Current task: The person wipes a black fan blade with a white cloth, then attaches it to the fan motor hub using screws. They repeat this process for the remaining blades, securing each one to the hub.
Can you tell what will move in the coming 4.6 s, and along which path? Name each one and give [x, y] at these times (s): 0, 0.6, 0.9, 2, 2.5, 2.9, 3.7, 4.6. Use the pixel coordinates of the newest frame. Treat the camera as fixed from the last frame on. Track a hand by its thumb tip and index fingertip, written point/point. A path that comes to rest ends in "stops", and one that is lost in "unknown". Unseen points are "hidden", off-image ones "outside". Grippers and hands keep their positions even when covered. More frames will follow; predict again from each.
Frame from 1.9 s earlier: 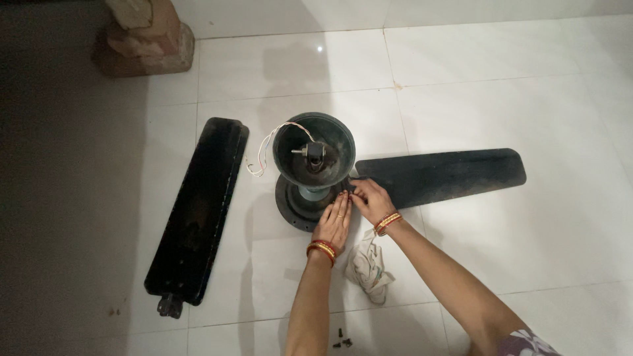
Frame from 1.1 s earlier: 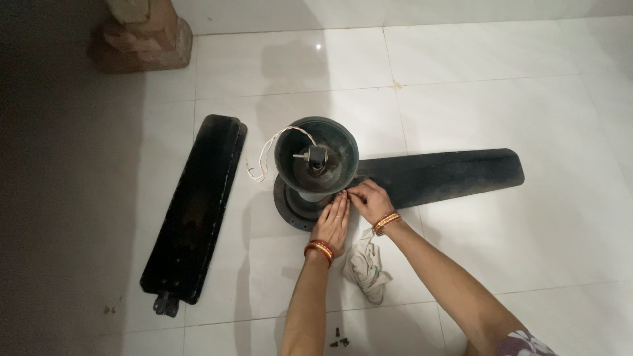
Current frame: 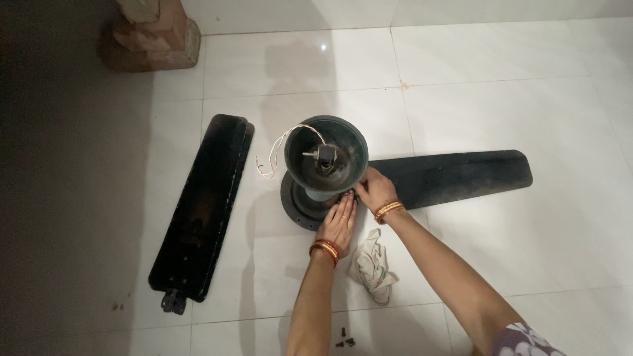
black fan blade: [200, 208] [200, 208] [200, 208] [191, 199] [174, 147] [200, 168] [196, 200] [196, 266]
left hand: [345, 231]/[351, 199] [346, 230]/[352, 201] [339, 241]/[351, 215] [196, 248]/[187, 234] [193, 208]/[195, 205] [213, 212]/[214, 208] [265, 217]/[251, 219] [266, 255]/[266, 254]
right hand: [355, 183]/[361, 180] [360, 196]/[362, 189] [354, 204]/[358, 197] [214, 244]/[212, 235] [256, 233]/[255, 212] [297, 226]/[278, 208] [310, 222]/[304, 216] [298, 230]/[303, 218]

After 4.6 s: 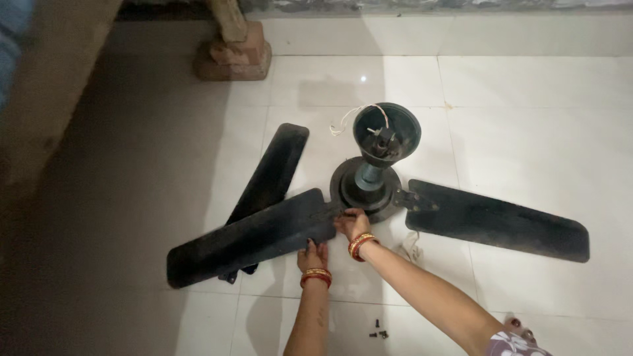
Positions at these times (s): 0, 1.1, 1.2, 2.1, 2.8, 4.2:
black fan blade: [253, 237] [265, 274] [264, 273] [271, 282] [271, 282] [266, 274]
small dark screws: [380, 334] [380, 334] [380, 334] [380, 334] [374, 309] [347, 223]
left hand: [310, 238]/[309, 239] [321, 255]/[316, 255] [322, 255]/[316, 255] [375, 335]/[370, 304] [369, 313]/[370, 309] [318, 210]/[302, 207]
right hand: [341, 219]/[345, 209] [346, 235]/[343, 226] [346, 238]/[344, 229] [388, 315]/[377, 292] [380, 311]/[379, 305] [355, 234]/[348, 230]

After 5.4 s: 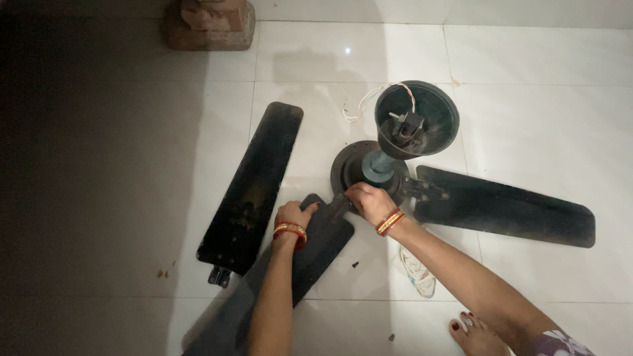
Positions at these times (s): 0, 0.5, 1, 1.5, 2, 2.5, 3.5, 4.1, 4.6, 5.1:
right hand: [354, 199]/[348, 194] [352, 201]/[344, 192] [350, 202]/[342, 193] [347, 199]/[338, 193] [345, 199]/[344, 197] [338, 197]/[346, 190] [351, 195]/[340, 186] [347, 198]/[339, 193] [347, 198]/[345, 195] [340, 200]/[341, 195]

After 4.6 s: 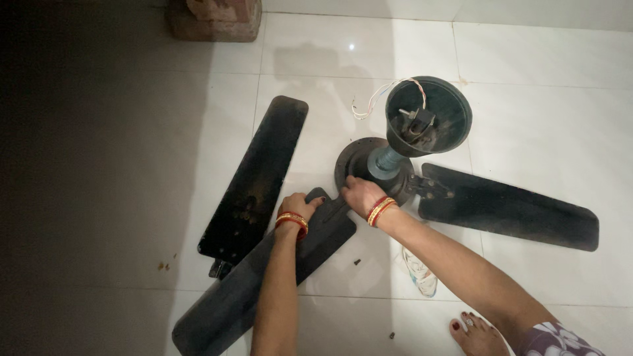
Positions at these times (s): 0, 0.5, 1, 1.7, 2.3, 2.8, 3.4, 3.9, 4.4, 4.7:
small dark screws: [344, 188] [341, 190] [338, 191] [350, 201] [361, 212] [359, 203] [354, 203] stops
left hand: [323, 200]/[307, 205] [323, 200]/[307, 204] [323, 200]/[306, 206] [297, 193]/[299, 184] [355, 211]/[357, 198] [351, 254]/[324, 195] [342, 258]/[331, 197] stops
right hand: [351, 196]/[349, 193] [343, 198]/[345, 193] [344, 197]/[346, 192] [369, 211]/[372, 211] [365, 218]/[364, 211] [367, 209]/[360, 205] [358, 211]/[358, 209] [354, 211]/[358, 207] stops

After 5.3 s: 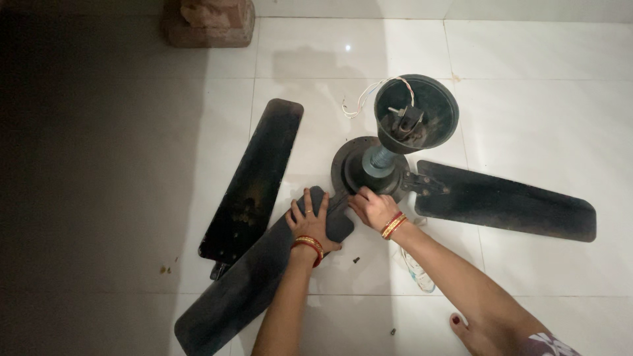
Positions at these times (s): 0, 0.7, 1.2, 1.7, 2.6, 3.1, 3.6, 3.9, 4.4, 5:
black fan blade: [264, 271] [262, 267] [271, 259] [274, 260] [275, 260] [276, 259] [274, 262] stops
left hand: [338, 251]/[326, 192] [338, 250]/[326, 193] [340, 250]/[325, 192] [343, 252]/[327, 194] [346, 192]/[341, 189] [341, 194]/[343, 185] [341, 195]/[341, 190] [342, 196]/[342, 191] [338, 196]/[338, 185] [339, 196]/[335, 181]

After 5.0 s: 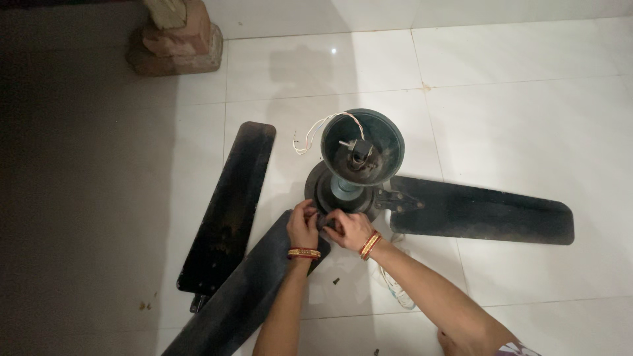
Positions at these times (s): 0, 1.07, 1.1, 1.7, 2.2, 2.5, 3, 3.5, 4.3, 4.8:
black fan blade: [247, 290] [244, 293] [244, 294] [243, 294] [245, 298] [245, 305] outside outside [272, 288] [274, 276]
left hand: [314, 214]/[309, 200] [315, 216]/[303, 198] [315, 216]/[303, 198] [317, 215]/[305, 197] [312, 219]/[303, 199] [318, 236]/[314, 211] [290, 258]/[294, 241] [274, 261]/[277, 244] [325, 227]/[318, 213] [319, 218]/[315, 212]
right hand: [327, 228]/[330, 218] [328, 225]/[326, 218] [328, 224]/[327, 219] [330, 227]/[326, 221] [334, 232]/[329, 215] [344, 237]/[338, 222] [351, 259]/[343, 245] [366, 257]/[357, 247] [345, 243]/[333, 229] [334, 232]/[327, 217]

